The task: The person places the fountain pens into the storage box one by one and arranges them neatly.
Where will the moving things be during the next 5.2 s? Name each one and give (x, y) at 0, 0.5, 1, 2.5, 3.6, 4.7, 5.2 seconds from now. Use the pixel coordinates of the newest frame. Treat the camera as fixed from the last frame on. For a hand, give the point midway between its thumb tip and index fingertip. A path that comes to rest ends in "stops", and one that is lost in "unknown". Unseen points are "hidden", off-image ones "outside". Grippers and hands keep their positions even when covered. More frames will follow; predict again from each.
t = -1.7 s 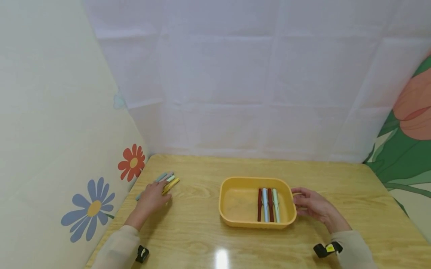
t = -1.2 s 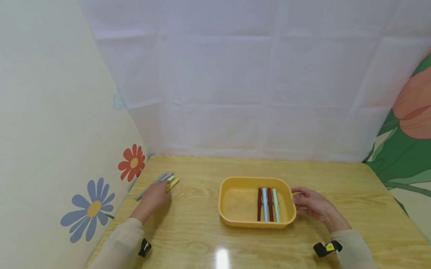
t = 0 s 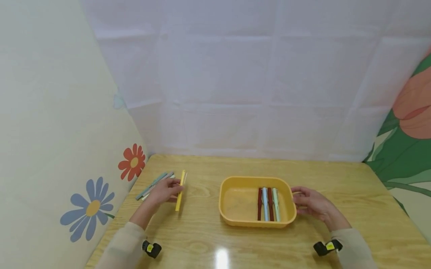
yellow fountain pen: (181, 191) (191, 192) (198, 193) (218, 193) (230, 192) (242, 194) (245, 195)
left hand: (170, 184) (181, 183) (188, 185) (207, 186) (218, 186) (229, 187) (233, 190)

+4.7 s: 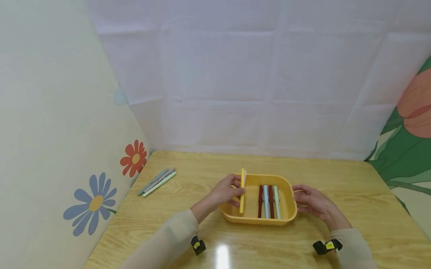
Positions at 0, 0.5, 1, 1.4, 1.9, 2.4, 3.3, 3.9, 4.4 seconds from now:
yellow fountain pen: (242, 191) (246, 192) (251, 197) (252, 200) (253, 200) (254, 201) stops
left hand: (230, 184) (234, 187) (238, 193) (240, 195) (240, 196) (242, 199) (241, 200) (237, 191) (222, 180)

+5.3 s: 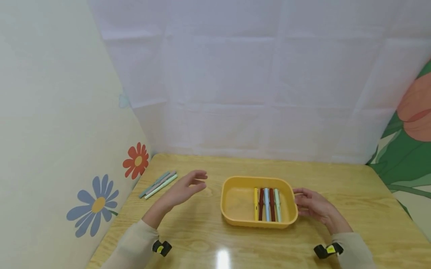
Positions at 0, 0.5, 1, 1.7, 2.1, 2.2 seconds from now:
left hand: (194, 178) (177, 182) (165, 183) (157, 183) stops

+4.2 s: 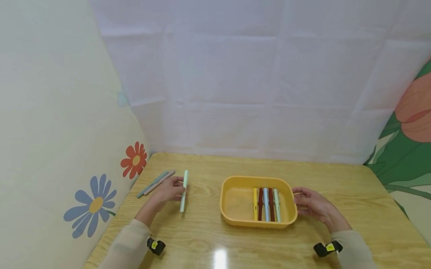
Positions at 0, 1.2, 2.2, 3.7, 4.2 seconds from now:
mint green fountain pen: (184, 191) (205, 192) (222, 191) (240, 195) (244, 198)
left hand: (173, 183) (193, 182) (210, 180) (227, 187) (232, 190)

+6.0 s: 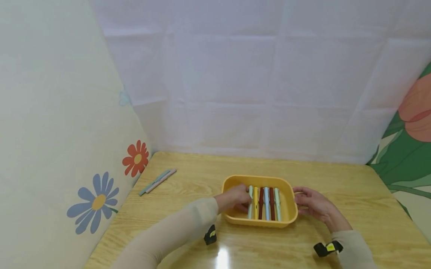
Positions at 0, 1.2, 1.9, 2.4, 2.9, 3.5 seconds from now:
left hand: (237, 200) (234, 197) (222, 177) (198, 169) (181, 166) (166, 169)

